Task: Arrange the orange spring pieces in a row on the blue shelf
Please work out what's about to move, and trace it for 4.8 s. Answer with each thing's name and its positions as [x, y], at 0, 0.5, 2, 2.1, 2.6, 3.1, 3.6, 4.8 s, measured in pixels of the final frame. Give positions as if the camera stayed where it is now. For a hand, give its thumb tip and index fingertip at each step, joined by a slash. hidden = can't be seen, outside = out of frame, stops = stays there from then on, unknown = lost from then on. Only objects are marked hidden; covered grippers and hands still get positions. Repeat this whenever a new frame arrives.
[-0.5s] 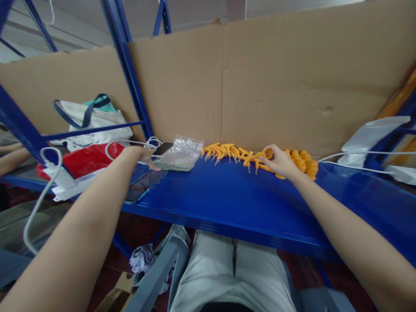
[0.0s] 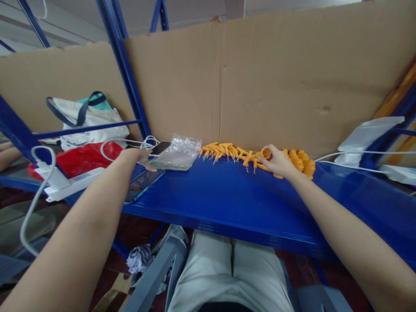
orange plastic tube piece: [266, 153] [266, 154] [255, 151] [255, 152] [254, 151] [255, 153] [257, 152] [260, 156]

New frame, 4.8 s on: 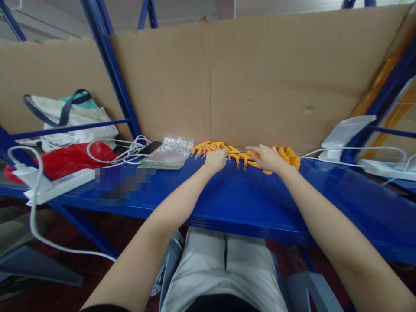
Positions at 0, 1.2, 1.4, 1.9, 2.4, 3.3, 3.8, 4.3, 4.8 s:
orange plastic tube piece: hidden hidden hidden hidden hidden [273, 151] [273, 151] [268, 142] [250, 143]
left hand: [224, 154]/[224, 152] [224, 154]/[223, 151] [225, 153]/[224, 152] [225, 155]/[224, 152] [225, 151]/[233, 151] [238, 152]/[242, 149] [253, 162]/[262, 156] [261, 142]/[267, 140] [231, 145]/[234, 142]
right hand: [251, 156]/[245, 148] [261, 159]/[264, 163] [259, 159]/[261, 163] [268, 165]/[270, 167] [271, 165]/[268, 160] [277, 146]/[273, 146] [277, 145]/[273, 146] [268, 140]/[272, 136] [254, 136]/[252, 140]

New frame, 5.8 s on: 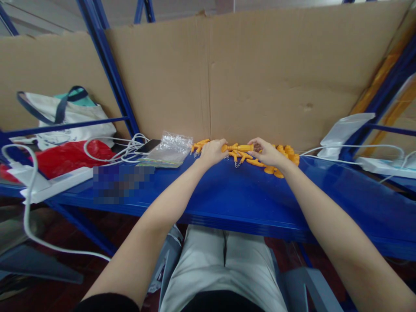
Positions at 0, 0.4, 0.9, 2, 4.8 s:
right hand: [247, 152]/[247, 146] [248, 148]/[247, 140] [247, 149]/[251, 142] [247, 156]/[240, 147] [261, 160]/[260, 159]

